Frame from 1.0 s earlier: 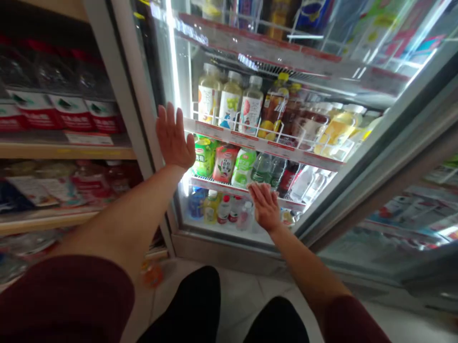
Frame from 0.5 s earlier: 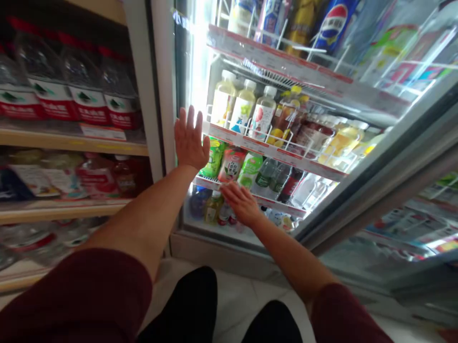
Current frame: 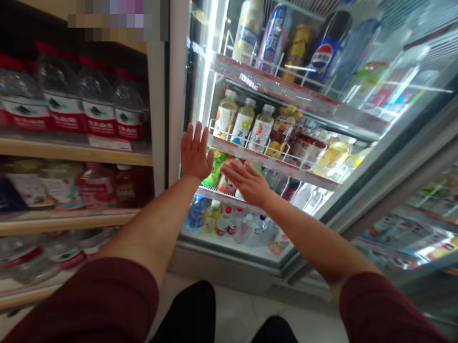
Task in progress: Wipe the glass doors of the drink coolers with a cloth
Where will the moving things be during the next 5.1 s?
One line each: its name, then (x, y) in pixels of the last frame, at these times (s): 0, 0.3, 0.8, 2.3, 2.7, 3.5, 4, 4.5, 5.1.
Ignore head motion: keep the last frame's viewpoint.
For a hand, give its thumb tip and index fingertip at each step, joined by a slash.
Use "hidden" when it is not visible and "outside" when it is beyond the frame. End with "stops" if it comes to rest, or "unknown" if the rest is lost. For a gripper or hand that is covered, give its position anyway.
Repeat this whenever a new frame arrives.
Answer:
small patterned cloth: (235, 173) (240, 135) (226, 69) (302, 168) (290, 152) (273, 165) (278, 60) (234, 83) (250, 151)
left hand: (214, 150)/(206, 126) (213, 150)/(206, 126) (213, 150)/(206, 127) (213, 150)/(206, 126) (212, 150)/(205, 127) (214, 154)/(218, 135) (218, 159)/(217, 137) stops
right hand: (240, 175)/(224, 161) (246, 136)/(230, 113) (225, 76)/(207, 53) (296, 173)/(290, 158) (284, 161)/(278, 143) (271, 170)/(261, 156) (258, 91)/(251, 55) (237, 103)/(220, 68) (257, 160)/(243, 143)

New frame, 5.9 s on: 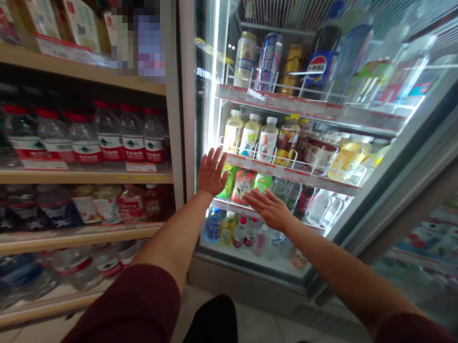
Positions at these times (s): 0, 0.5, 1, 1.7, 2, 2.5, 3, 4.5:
small patterned cloth: (258, 200) (257, 193) (262, 199) (259, 205) (262, 204) (254, 174) (265, 191) (239, 175)
left hand: (227, 171)/(225, 153) (227, 171)/(226, 153) (227, 172)/(225, 153) (254, 210)/(255, 195) (245, 197)/(243, 186) (256, 158)/(253, 150) (266, 161)/(266, 158) (252, 181)/(252, 164)
right hand: (265, 202)/(248, 192) (265, 201)/(251, 189) (270, 208)/(255, 197) (264, 213)/(259, 197) (279, 207)/(279, 188) (295, 191)/(299, 175) (265, 199)/(270, 179) (312, 175)/(333, 155)

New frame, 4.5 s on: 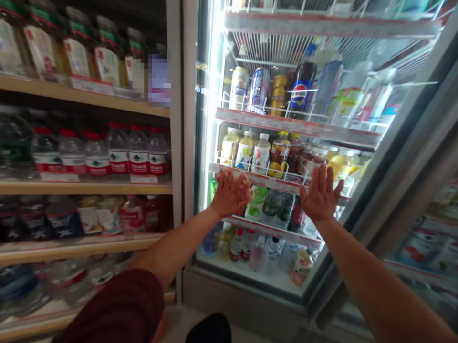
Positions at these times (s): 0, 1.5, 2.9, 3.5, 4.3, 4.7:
small patterned cloth: (233, 187) (229, 176) (242, 151) (254, 152) (243, 228) (196, 212)
left hand: (246, 192)/(246, 176) (231, 186)/(234, 178) (246, 170)/(248, 159) (256, 174)/(264, 159) (235, 225)/(247, 221) (212, 220)/(204, 206)
right hand: (301, 186)/(317, 167) (302, 186)/(316, 166) (296, 188)/(306, 168) stops

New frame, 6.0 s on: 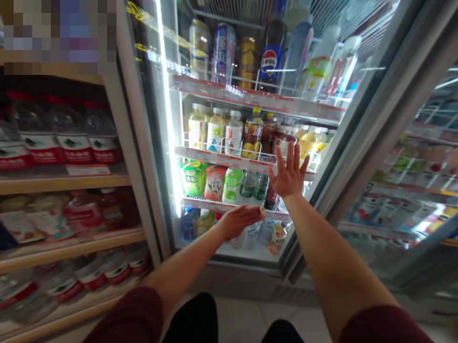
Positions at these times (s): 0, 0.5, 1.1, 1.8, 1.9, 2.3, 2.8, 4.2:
small patterned cloth: (253, 214) (254, 189) (223, 163) (170, 127) (179, 162) (166, 131) (200, 144) (252, 225)
left hand: (248, 216)/(264, 213) (244, 193)/(262, 188) (216, 172)/(231, 165) (186, 152)/(185, 133) (190, 179)/(191, 162) (183, 156)/(178, 136) (212, 166)/(213, 148) (245, 227)/(260, 226)

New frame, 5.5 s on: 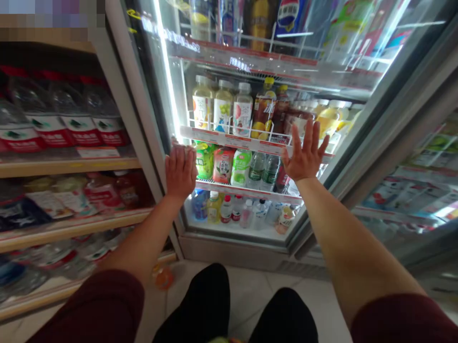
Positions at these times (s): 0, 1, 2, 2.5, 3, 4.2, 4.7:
small patterned cloth: (182, 153) (166, 91) (246, 134) (256, 152) (243, 154) (170, 98) (180, 135)
left hand: (198, 175)/(196, 158) (194, 118)/(177, 92) (244, 147)/(256, 128) (248, 160)/(267, 149) (239, 159)/(252, 147) (191, 126)/(180, 100) (196, 149)/(187, 128)

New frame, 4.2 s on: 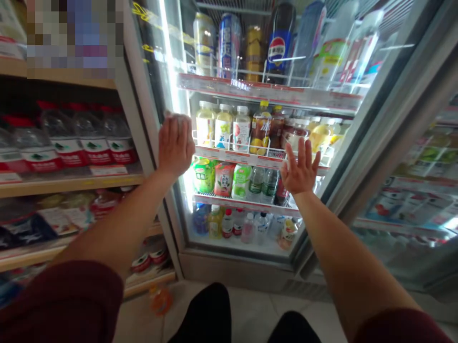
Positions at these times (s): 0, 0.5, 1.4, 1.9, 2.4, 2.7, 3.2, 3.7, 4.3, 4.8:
small patterned cloth: (177, 124) (184, 154) (251, 159) (247, 166) (254, 178) (241, 191) (216, 197) (187, 203) (168, 161) (188, 142)
left hand: (194, 146)/(185, 125) (199, 167)/(191, 148) (249, 172)/(259, 159) (249, 183)/(258, 169) (256, 196)/(264, 181) (241, 202)/(248, 188) (224, 206)/(220, 190) (202, 206)/(190, 193) (187, 171)/(176, 155) (203, 156)/(196, 137)

